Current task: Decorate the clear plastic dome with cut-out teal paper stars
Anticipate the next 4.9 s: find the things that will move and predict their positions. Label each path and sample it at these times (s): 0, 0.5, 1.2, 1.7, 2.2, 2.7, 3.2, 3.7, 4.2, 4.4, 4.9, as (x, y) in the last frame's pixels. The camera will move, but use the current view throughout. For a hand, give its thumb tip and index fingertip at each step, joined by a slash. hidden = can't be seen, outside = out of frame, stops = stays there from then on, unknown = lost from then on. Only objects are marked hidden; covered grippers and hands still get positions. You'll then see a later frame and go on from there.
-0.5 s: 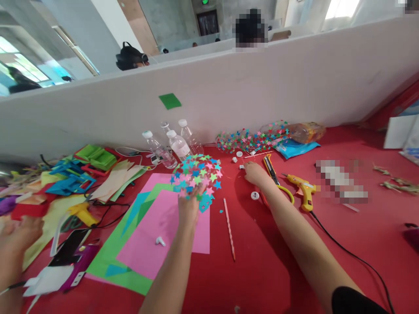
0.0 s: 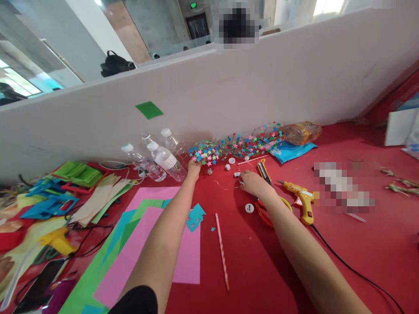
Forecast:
pink striped pencil: (222, 251) (222, 251) (222, 251) (222, 251) (222, 251) (222, 251) (222, 251) (222, 251) (222, 251) (222, 251) (232, 227)
round white cap: (249, 208) (249, 208) (249, 208) (249, 208) (249, 208) (248, 207) (250, 207) (262, 174) (238, 163) stops
left hand: (203, 154)/(203, 155) (204, 161)/(202, 159) (200, 157)/(199, 158) (197, 174)/(193, 169) (227, 232)/(230, 226) (239, 236)/(242, 231) (222, 226)/(224, 222) (226, 230)/(231, 226) (216, 226)/(218, 221) (219, 233)/(215, 239) (221, 220)/(222, 229)
right hand: (243, 185)/(241, 180) (243, 186)/(240, 180) (243, 185)/(241, 180) (244, 186)/(233, 170) (256, 185)/(255, 179) (248, 213)/(245, 201) (251, 211)/(254, 205) (264, 177)/(260, 175) (255, 201)/(254, 200) (249, 226)/(249, 231) (230, 248)/(237, 255)

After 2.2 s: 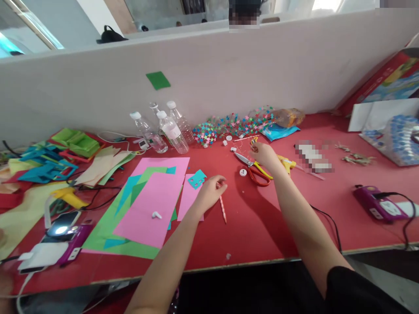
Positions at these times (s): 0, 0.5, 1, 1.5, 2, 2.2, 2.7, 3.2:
pink striped pencil: (223, 208) (223, 208) (223, 208) (223, 208) (223, 208) (223, 208) (228, 186) (233, 177)
round white cap: (243, 173) (242, 172) (243, 173) (254, 148) (234, 140) stops
left hand: (226, 186)/(228, 182) (235, 187)/(237, 185) (222, 181)/(223, 180) (225, 184)/(229, 182) (217, 183)/(218, 180) (218, 189)/(215, 193) (220, 179)/(221, 186) (196, 173)/(197, 177)
right hand: (250, 152)/(249, 150) (241, 175)/(239, 167) (244, 174)/(247, 171) (256, 149)/(253, 148) (248, 164)/(247, 165) (243, 180)/(243, 184) (228, 195)/(233, 201) (231, 189)/(235, 193)

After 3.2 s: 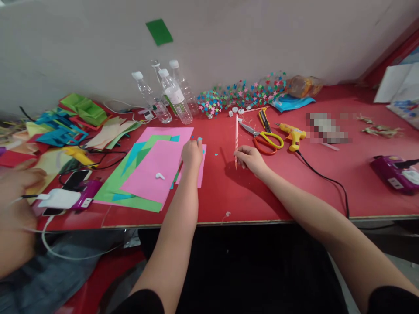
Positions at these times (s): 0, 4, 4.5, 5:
pink striped pencil: (236, 142) (229, 147) (230, 147) (222, 145)
right hand: (233, 153)/(238, 157) (229, 160)/(232, 165) (229, 160)/(232, 164) (238, 158)/(237, 160)

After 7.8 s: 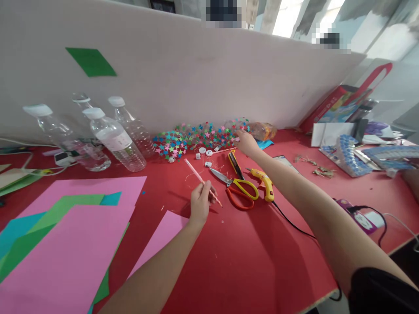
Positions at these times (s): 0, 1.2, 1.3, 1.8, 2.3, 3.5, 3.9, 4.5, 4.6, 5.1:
small white string-light module: (208, 164) (208, 164) (208, 164) (208, 164) (208, 164) (218, 153) (206, 157) (206, 157) (206, 157) (205, 153)
right hand: (228, 142)/(230, 134) (221, 134)/(216, 132) (228, 132)/(224, 131) (221, 136)/(217, 136) (211, 148)/(208, 143) (231, 110)/(228, 110) (215, 131)/(215, 129) (215, 152)/(207, 149) (214, 152)/(208, 150) (207, 152)/(207, 155)

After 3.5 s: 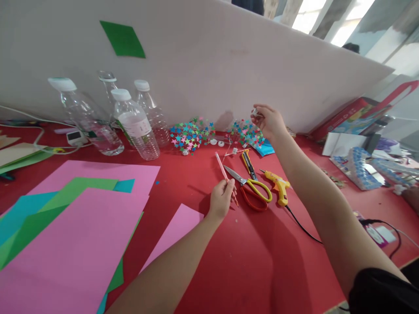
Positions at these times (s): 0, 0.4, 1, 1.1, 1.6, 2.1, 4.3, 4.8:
pink striped pencil: (226, 178) (218, 177) (219, 176) (219, 176) (221, 176) (221, 176) (230, 255) hidden
small white string-light module: (234, 151) (221, 153) (221, 153) (221, 153) (219, 149) (213, 150) stops
left hand: (235, 177)/(234, 190) (228, 173)/(229, 185) (229, 174)/(230, 183) (229, 174)/(229, 183) (230, 175)/(230, 184) (231, 174)/(231, 184) outside/(249, 305) unknown
right hand: (254, 109)/(251, 108) (234, 128)/(235, 126) (230, 149)/(222, 145) (230, 150)/(223, 146) (221, 148)/(221, 151) (227, 149)/(223, 149) (232, 291)/(233, 291) (251, 201)/(246, 197)

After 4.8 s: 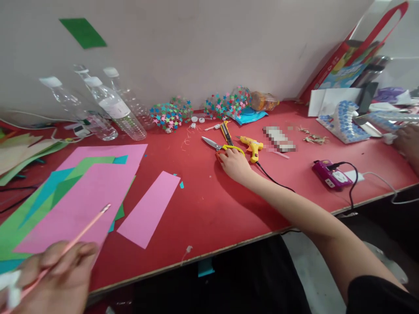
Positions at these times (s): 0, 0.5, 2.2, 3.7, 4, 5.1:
pink striped pencil: hidden hidden (2, 283) (21, 269) (20, 270) (24, 269)
small pink paper sheet: (150, 209) (150, 209) (157, 171) (242, 138) stops
white wireless earbud: hidden hidden outside (7, 261) (6, 262) (16, 257)
scissors with yellow and red handles: (224, 150) (233, 144) stops
teal paper offcut: (206, 268) (206, 268) (206, 268) (206, 268) (206, 268) outside
right hand: (221, 160)/(220, 160) (216, 160)/(216, 159) (181, 162)/(175, 162) (203, 190)/(194, 187) (198, 207)/(207, 208) outside

